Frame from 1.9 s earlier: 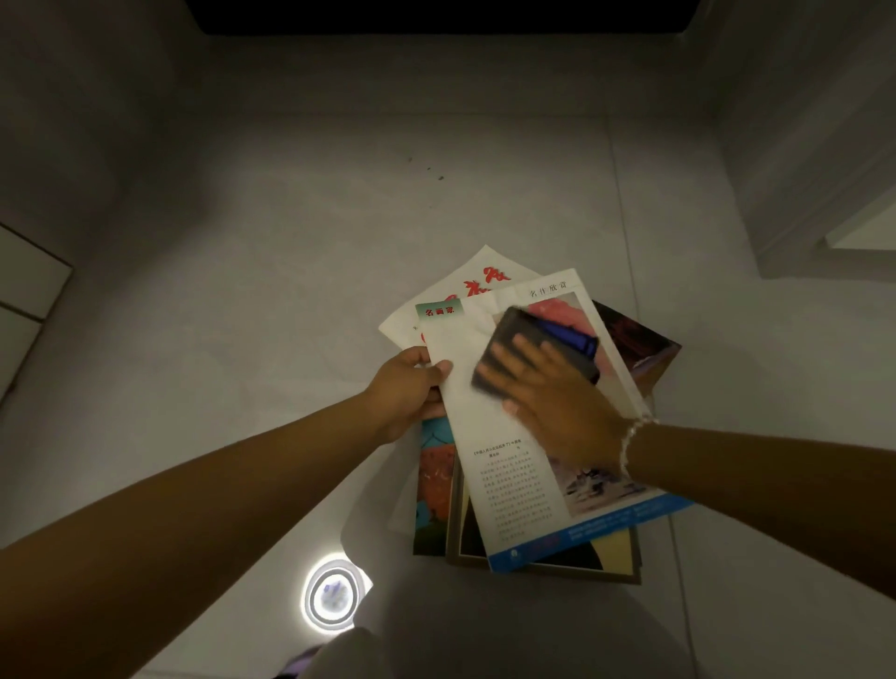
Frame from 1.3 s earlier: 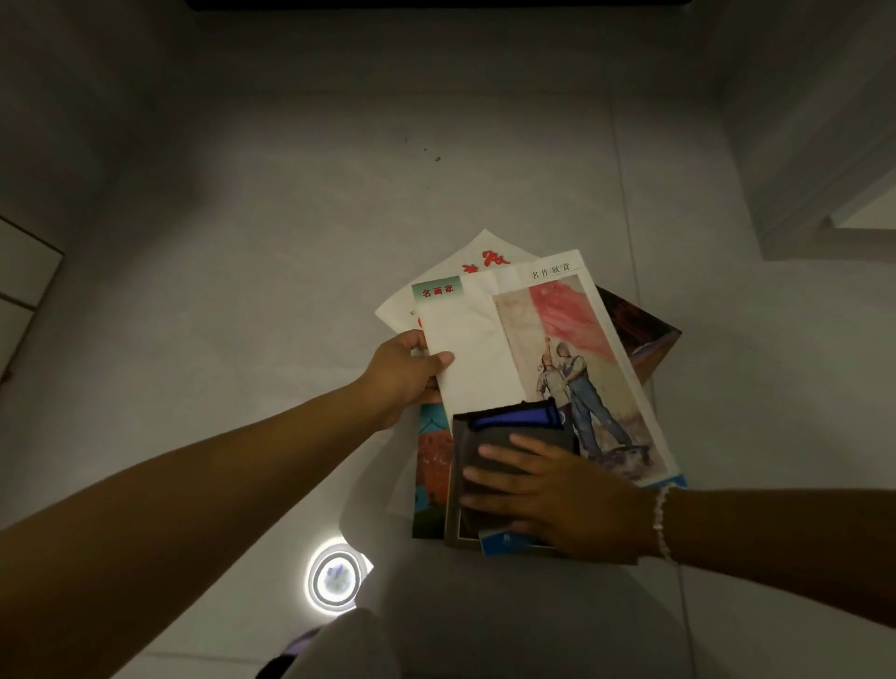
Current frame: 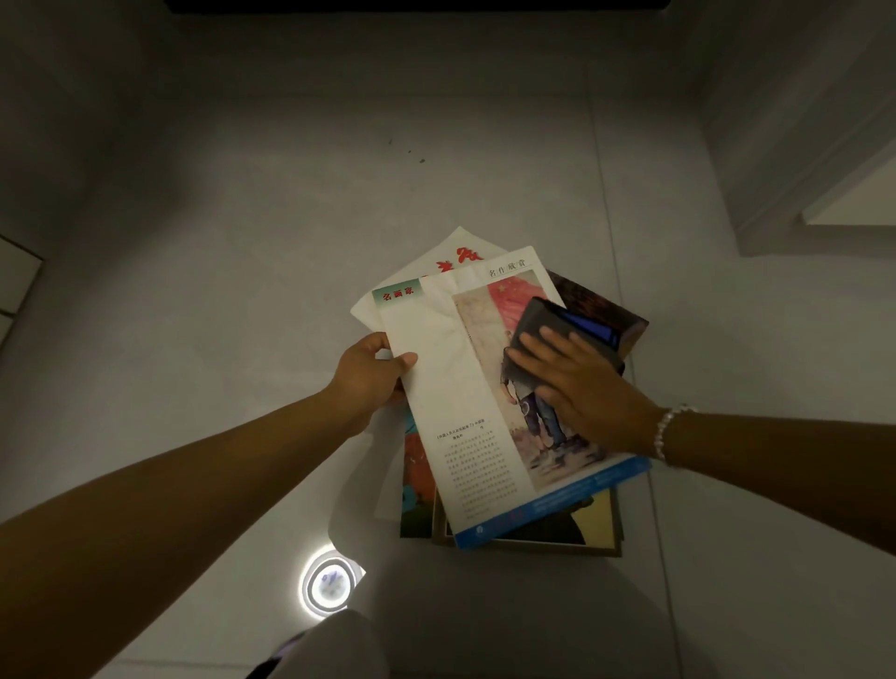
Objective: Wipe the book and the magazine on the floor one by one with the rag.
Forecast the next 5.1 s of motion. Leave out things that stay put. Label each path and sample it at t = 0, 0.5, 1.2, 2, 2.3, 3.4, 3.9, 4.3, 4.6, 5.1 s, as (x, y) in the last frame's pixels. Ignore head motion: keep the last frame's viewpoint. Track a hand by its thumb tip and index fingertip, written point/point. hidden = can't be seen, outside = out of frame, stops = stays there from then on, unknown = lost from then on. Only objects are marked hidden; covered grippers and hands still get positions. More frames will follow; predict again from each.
gray and blue rag: (560, 344) (571, 290) (568, 303) (650, 394) (647, 367) (679, 136) hidden hidden hidden hidden
magazine with purple street and red flags cover: (497, 392) (504, 387) (464, 354) (429, 313) (415, 304) (558, 101) hidden hidden hidden hidden
left hand: (411, 351)/(406, 340) (445, 342)/(444, 327) (404, 306)/(407, 294) (359, 282)/(347, 274) (351, 264)/(339, 255) outside unknown
right hand: (529, 380)/(512, 351) (587, 256)/(575, 261) (554, 248)/(553, 254) (601, 331)/(593, 340) (615, 301)/(609, 307) outside unknown

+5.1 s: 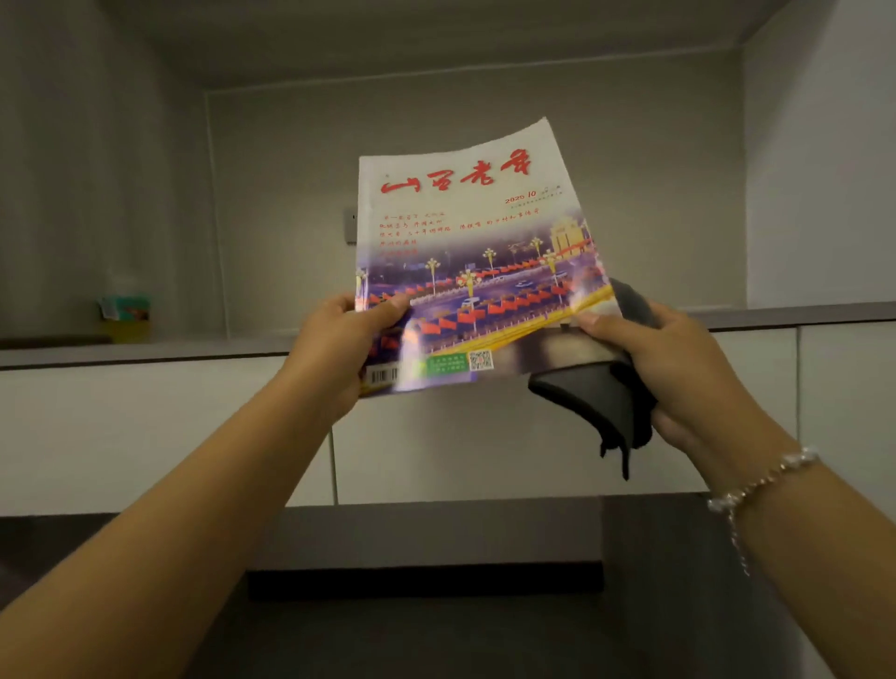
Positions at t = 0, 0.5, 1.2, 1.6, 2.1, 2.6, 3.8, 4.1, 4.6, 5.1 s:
gray and blue rag: (609, 385) (572, 346) (557, 332) (550, 336) (511, 532) outside outside outside outside outside
magazine with purple street and red flags cover: (476, 266) (474, 255) (475, 270) (469, 282) (472, 289) hidden hidden hidden hidden hidden
left hand: (411, 298)/(404, 303) (422, 302)/(394, 273) (410, 269)/(376, 269) (416, 273)/(368, 272) (428, 491)/(422, 482) outside outside outside outside outside
right hand: (576, 311)/(583, 298) (566, 287)/(566, 284) (555, 247)/(553, 276) (548, 268)/(564, 294) (511, 473)/(514, 488) outside outside outside outside outside

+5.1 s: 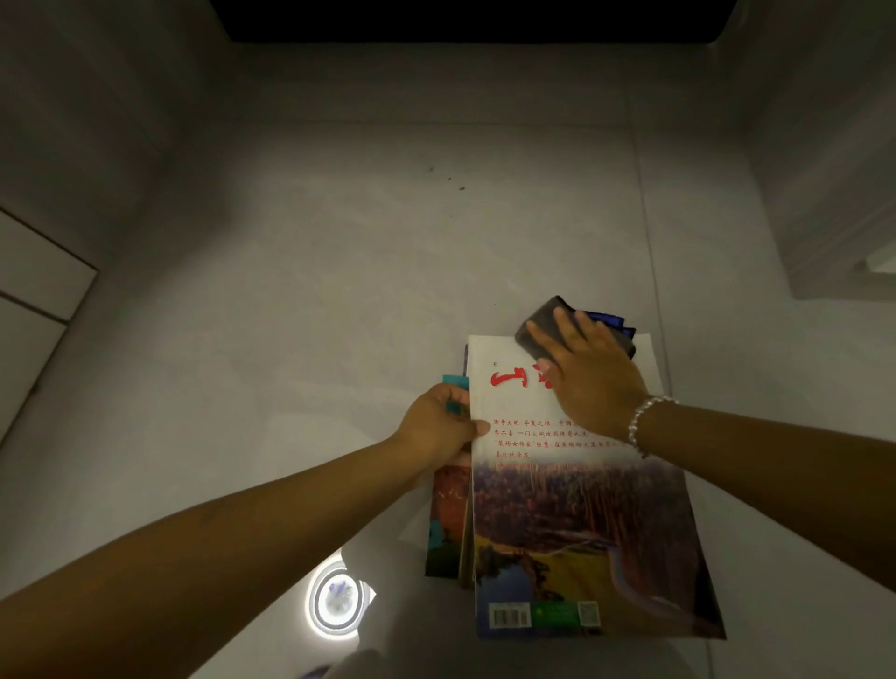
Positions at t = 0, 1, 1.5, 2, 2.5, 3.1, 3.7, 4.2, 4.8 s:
gray and blue rag: (571, 333) (585, 330) (547, 406) (538, 445) (555, 441) (636, 348) (520, 309) (592, 284) (660, 377)
magazine with autumn forest and river cover: (582, 476) (539, 433) (535, 440) (534, 426) (527, 394) (530, 398) (518, 391) (542, 341) (537, 431)
left hand: (488, 420)/(477, 405) (456, 394)/(453, 379) (455, 395)/(456, 383) (450, 403)/(453, 393) (450, 382)/(442, 370) (440, 377)/(431, 364) (450, 307)/(454, 316) (470, 267)/(493, 269) (448, 387)/(439, 384)
right hand: (537, 360)/(529, 323) (552, 368)/(546, 331) (506, 461)/(500, 409) (514, 485)/(488, 439) (523, 474)/(505, 428) (604, 337)/(603, 324) (517, 299)/(503, 289) (544, 262)/(533, 276) (616, 336)/(608, 352)

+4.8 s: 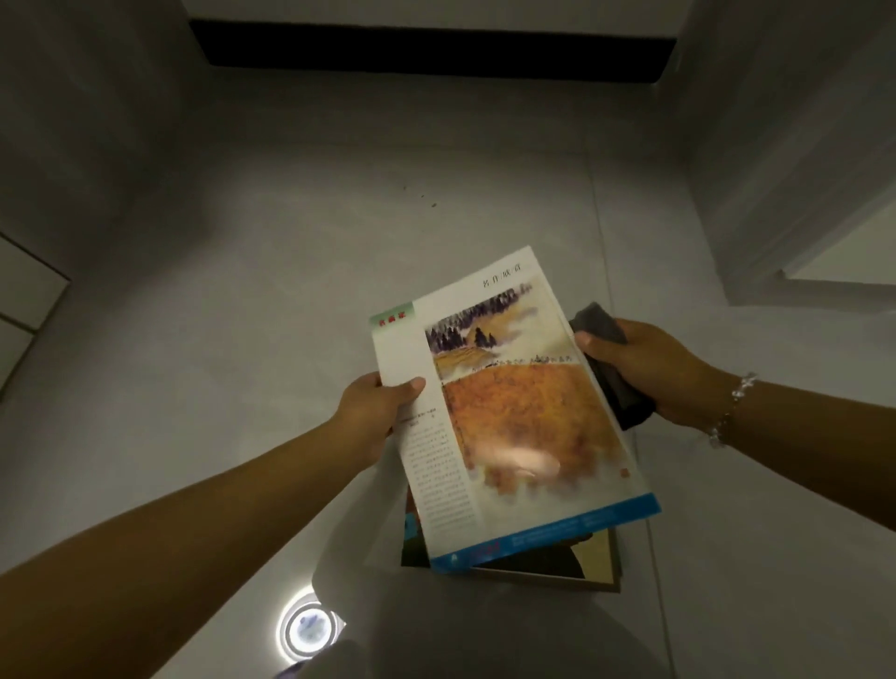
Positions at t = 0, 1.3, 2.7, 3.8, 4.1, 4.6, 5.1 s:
gray and blue rag: (610, 367) (511, 363) (535, 371) (571, 386) (545, 413) (577, 362) (587, 301)
magazine with autumn forest and river cover: (501, 409) (516, 450) (514, 427) (491, 398) (485, 403) (489, 402) (482, 386)
left hand: (422, 384)/(414, 383) (437, 412)/(426, 411) (433, 400)/(435, 398) (438, 414)/(437, 405) (426, 410)/(425, 404) (436, 372)/(444, 379) (429, 369)/(431, 361)
right hand: (572, 331)/(566, 347) (474, 389)/(457, 350) (500, 408)/(489, 363) (531, 420)/(524, 382) (511, 445)/(501, 405) (539, 387)/(534, 342) (579, 253)/(561, 278)

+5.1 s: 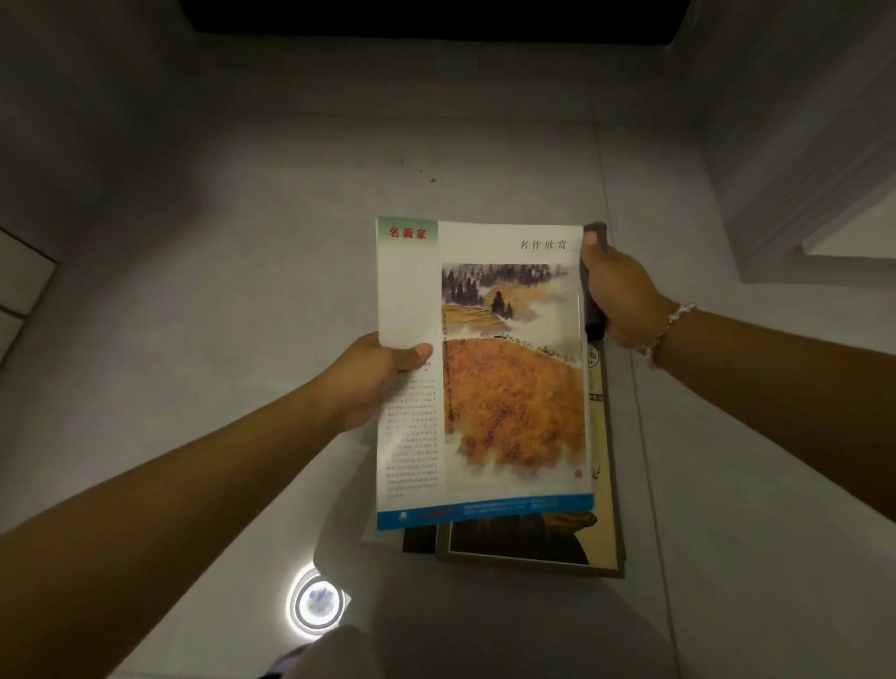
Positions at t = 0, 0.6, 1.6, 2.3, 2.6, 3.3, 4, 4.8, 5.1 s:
gray and blue rag: (594, 280) (573, 330) (637, 422) (557, 349) (598, 306) hidden hidden hidden hidden
magazine with autumn forest and river cover: (483, 370) (470, 357) (423, 354) (511, 353) (539, 310) hidden hidden hidden hidden
left hand: (428, 354)/(430, 344) (410, 324)/(410, 335) (372, 316)/(356, 332) (491, 271)/(513, 300) (504, 188)/(539, 228) unknown
right hand: (585, 229)/(566, 257) (552, 283)/(539, 317) (605, 356)/(605, 374) (530, 270)/(510, 297) (516, 251)/(494, 241) unknown

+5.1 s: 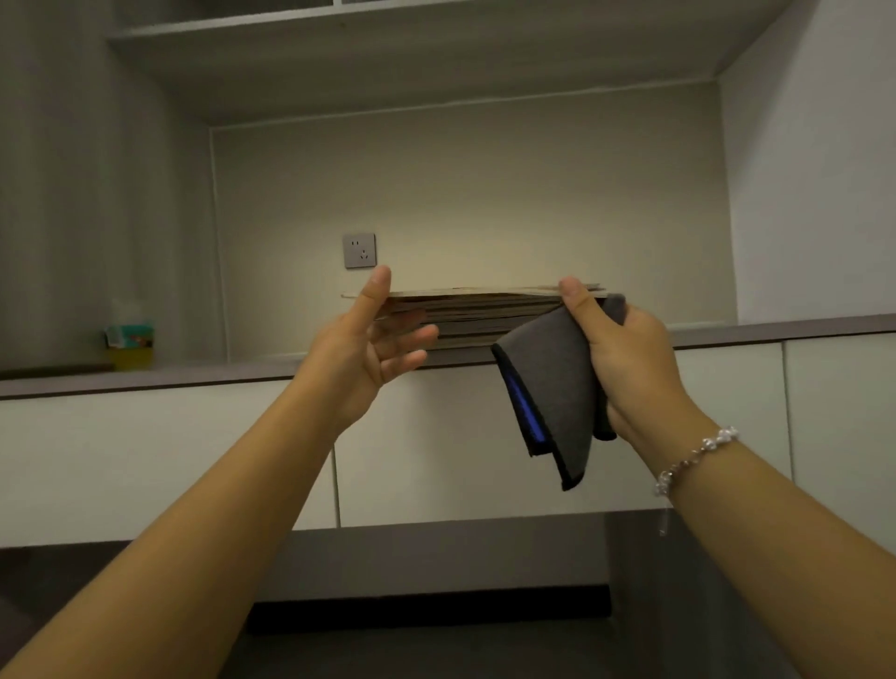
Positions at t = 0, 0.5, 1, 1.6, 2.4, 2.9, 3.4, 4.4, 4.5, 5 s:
gray and blue rag: (554, 381) (538, 373) (514, 568) outside outside outside outside outside outside outside
left hand: (385, 270)/(416, 288) (420, 288)/(433, 327) (438, 449)/(471, 481) outside outside outside outside outside outside outside
right hand: (566, 273)/(567, 315) (538, 272)/(554, 320) (505, 451)/(512, 497) outside outside outside outside outside outside outside

